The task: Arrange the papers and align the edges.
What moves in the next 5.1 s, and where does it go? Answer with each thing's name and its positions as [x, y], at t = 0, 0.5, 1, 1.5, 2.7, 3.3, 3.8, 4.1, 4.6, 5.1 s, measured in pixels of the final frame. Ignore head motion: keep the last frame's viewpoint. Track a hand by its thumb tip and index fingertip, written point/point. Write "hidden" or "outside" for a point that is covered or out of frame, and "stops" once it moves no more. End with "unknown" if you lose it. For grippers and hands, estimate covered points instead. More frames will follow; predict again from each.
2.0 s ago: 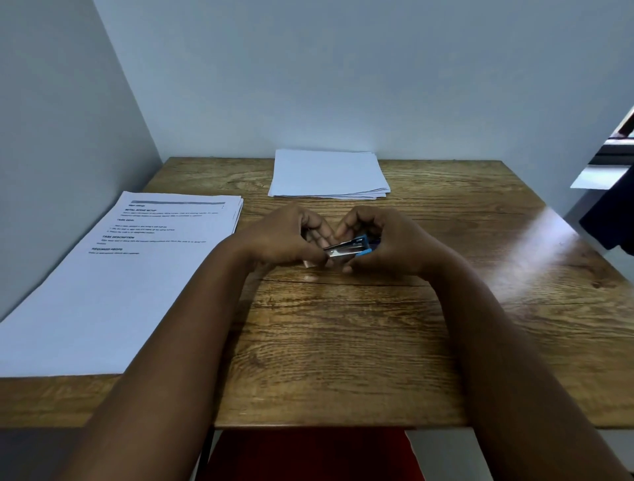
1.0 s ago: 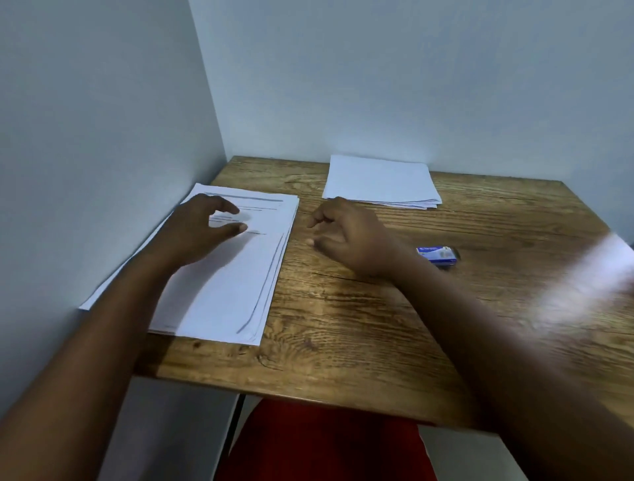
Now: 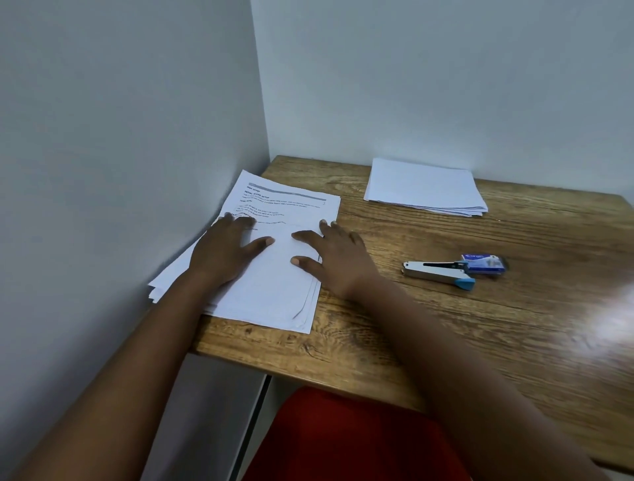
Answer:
white paper sheet with printed text: [271, 248] [274, 233] [349, 174] [434, 197] [442, 241] [440, 232] [444, 228] [449, 225] stops
left hand: [269, 236]/[253, 221] [256, 225]/[244, 208] [309, 183]/[296, 144] [377, 189]/[364, 174] [367, 173]/[375, 206] [377, 201]/[366, 199] [386, 207]/[376, 182] [393, 215]/[379, 171] [391, 212]/[375, 169] [393, 209]/[375, 199]
right hand: [295, 255]/[296, 232] [303, 254]/[304, 216] [394, 196]/[394, 178] [482, 201]/[481, 181] [501, 234]/[492, 226] [500, 193]/[494, 201] [487, 217]/[504, 196] [496, 214]/[490, 207] stops

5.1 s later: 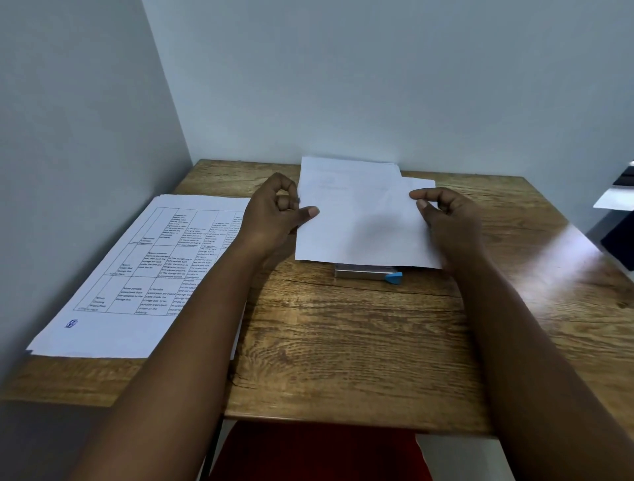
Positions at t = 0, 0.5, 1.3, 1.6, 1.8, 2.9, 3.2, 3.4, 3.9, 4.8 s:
white paper sheet with printed text: [367, 220] [367, 219] [371, 218] [372, 217] [370, 217] [350, 191] [349, 193] [349, 196] [345, 201] [352, 199]
left hand: [316, 210]/[297, 200] [315, 207]/[312, 203] [325, 226]/[323, 201] [326, 226]/[322, 200] [325, 227]/[322, 201] [306, 206]/[298, 178] [305, 207]/[297, 179] [304, 208]/[299, 180] [296, 214]/[305, 174] [299, 212]/[307, 170]
right hand: [420, 203]/[411, 195] [422, 202]/[414, 195] [426, 199]/[420, 192] [428, 199]/[421, 193] [427, 198]/[421, 192] [418, 201]/[422, 190] [416, 207]/[415, 196] [412, 213]/[413, 197] [411, 229]/[399, 190] [419, 225]/[414, 168]

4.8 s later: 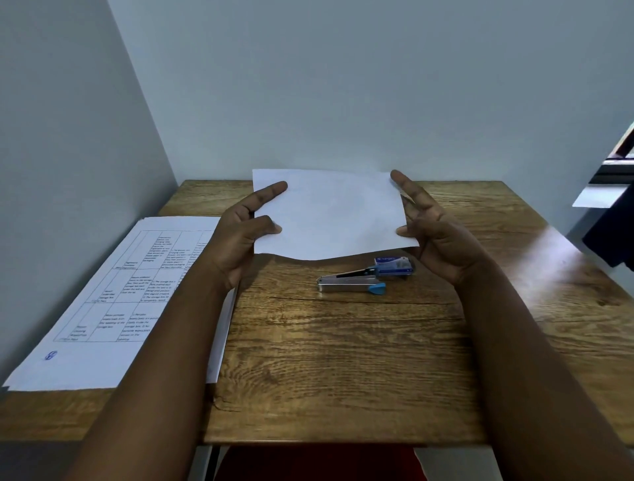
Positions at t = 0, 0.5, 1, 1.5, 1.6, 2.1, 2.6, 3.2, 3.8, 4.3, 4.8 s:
white paper sheet with printed text: [332, 213] [330, 217] [327, 210] [327, 211] [329, 228] [331, 285] [325, 285] [321, 287] [352, 250] [355, 248] [354, 224]
left hand: [280, 229]/[286, 187] [279, 232]/[287, 191] [280, 229]/[284, 187] [252, 181]/[253, 171] [241, 167]/[263, 172] [339, 200]/[337, 224] [333, 208]/[334, 218] [341, 214]/[329, 230] [320, 220]/[306, 233] [287, 234]/[293, 233] [280, 198]/[273, 191]
right hand: [399, 235]/[390, 180] [393, 241]/[373, 211] [394, 233]/[375, 201] [397, 235]/[373, 200] [404, 237]/[373, 205] [406, 248]/[363, 223] [399, 251]/[354, 227] [387, 257]/[346, 218] [418, 233]/[383, 195] [421, 230]/[389, 194] [420, 222]/[398, 182]

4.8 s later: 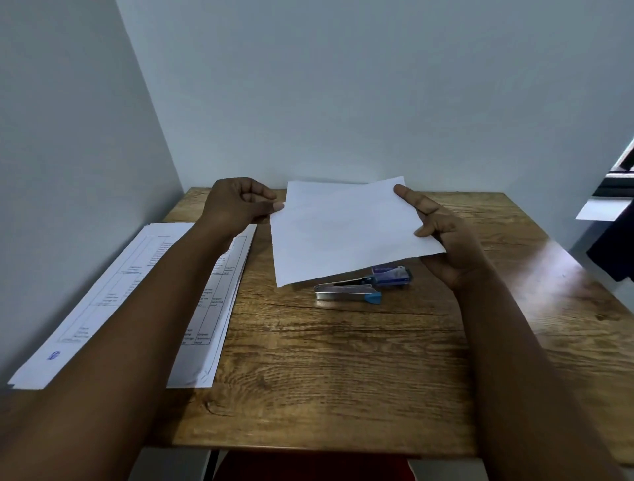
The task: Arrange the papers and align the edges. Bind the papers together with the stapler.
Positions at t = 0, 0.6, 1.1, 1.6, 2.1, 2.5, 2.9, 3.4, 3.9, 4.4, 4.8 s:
small silver stapler with blue tip: [348, 293] [348, 293] [348, 293] [348, 293] [348, 293] [348, 293] [348, 293] [348, 293] [348, 293] [345, 254] [342, 259]
white paper sheet with printed text: [352, 233] [340, 191] [368, 223] [344, 175] [342, 180] [345, 181] [339, 184] [345, 190] [304, 170] [317, 168] [322, 165]
left hand: [280, 206]/[272, 199] [254, 145]/[253, 141] [308, 262]/[325, 227] [309, 233]/[306, 192] [318, 239]/[321, 201] [319, 239]/[321, 198] [314, 241]/[318, 202] [304, 230]/[313, 211] [288, 222]/[283, 188] [298, 222]/[293, 189] [306, 221]/[297, 184]
right hand: [417, 232]/[396, 192] [406, 212]/[406, 201] [431, 198]/[441, 179] [350, 233]/[349, 226] [404, 208]/[400, 211] [422, 200]/[419, 201] [444, 198]/[434, 200] [401, 211]/[399, 208] [360, 313]/[344, 268] [340, 250]/[351, 216] [329, 248]/[351, 228]

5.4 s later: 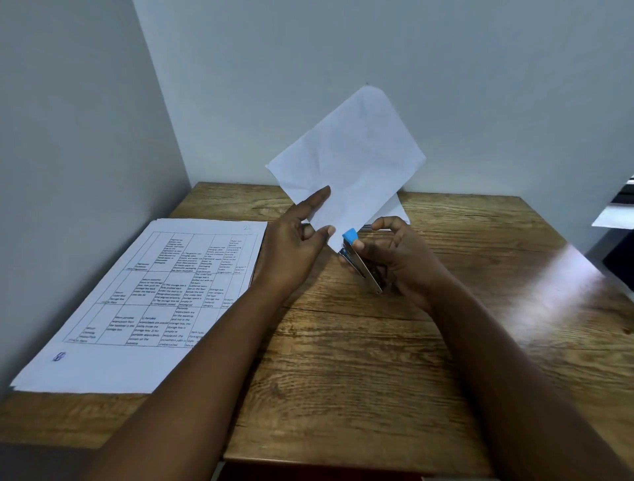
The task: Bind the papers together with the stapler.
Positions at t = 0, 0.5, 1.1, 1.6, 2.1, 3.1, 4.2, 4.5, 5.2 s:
small silver stapler with blue tip: [363, 262] [359, 263] [364, 267] [444, 246] [449, 245] [431, 240] [358, 259] stops
white paper sheet with printed text: [347, 167] [348, 168] [352, 173] [382, 207] [388, 225] [368, 190] [328, 198] stops
left hand: [330, 224]/[324, 182] [331, 225]/[323, 184] [334, 227]/[329, 186] [336, 234]/[345, 208] [337, 224]/[343, 247] [328, 238]/[335, 218] [326, 229]/[322, 199] [326, 228]/[323, 197] [326, 228]/[324, 194]
right hand: [355, 247]/[368, 229] [345, 250]/[372, 228] [353, 252]/[367, 231] [433, 202]/[435, 200] [433, 216]/[461, 216] [428, 198]/[432, 207] [348, 239]/[337, 249] [345, 244]/[337, 251] [345, 244]/[337, 249]

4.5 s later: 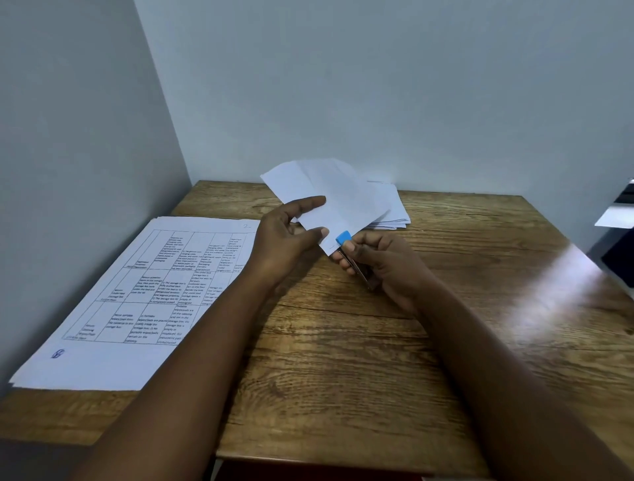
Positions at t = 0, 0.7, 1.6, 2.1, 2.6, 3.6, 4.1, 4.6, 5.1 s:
small silver stapler with blue tip: [356, 260] [357, 261] [448, 238] [441, 234] [436, 238] [360, 257] [359, 255] stops
white paper sheet with printed text: [328, 199] [324, 197] [373, 214] [365, 211] [365, 196] [339, 174] [341, 174] [340, 172] [345, 176]
left hand: [326, 227]/[323, 196] [326, 227]/[324, 193] [324, 241]/[336, 219] [322, 217]/[327, 234] [314, 202]/[323, 212] [322, 222]/[310, 181] stops
right hand: [344, 243]/[337, 250] [344, 242]/[337, 248] [434, 217]/[445, 213] [425, 210]/[442, 210] [440, 192]/[439, 202] [345, 246]/[334, 237] [349, 245]/[337, 240] [348, 243]/[339, 234] [345, 247]/[343, 243]

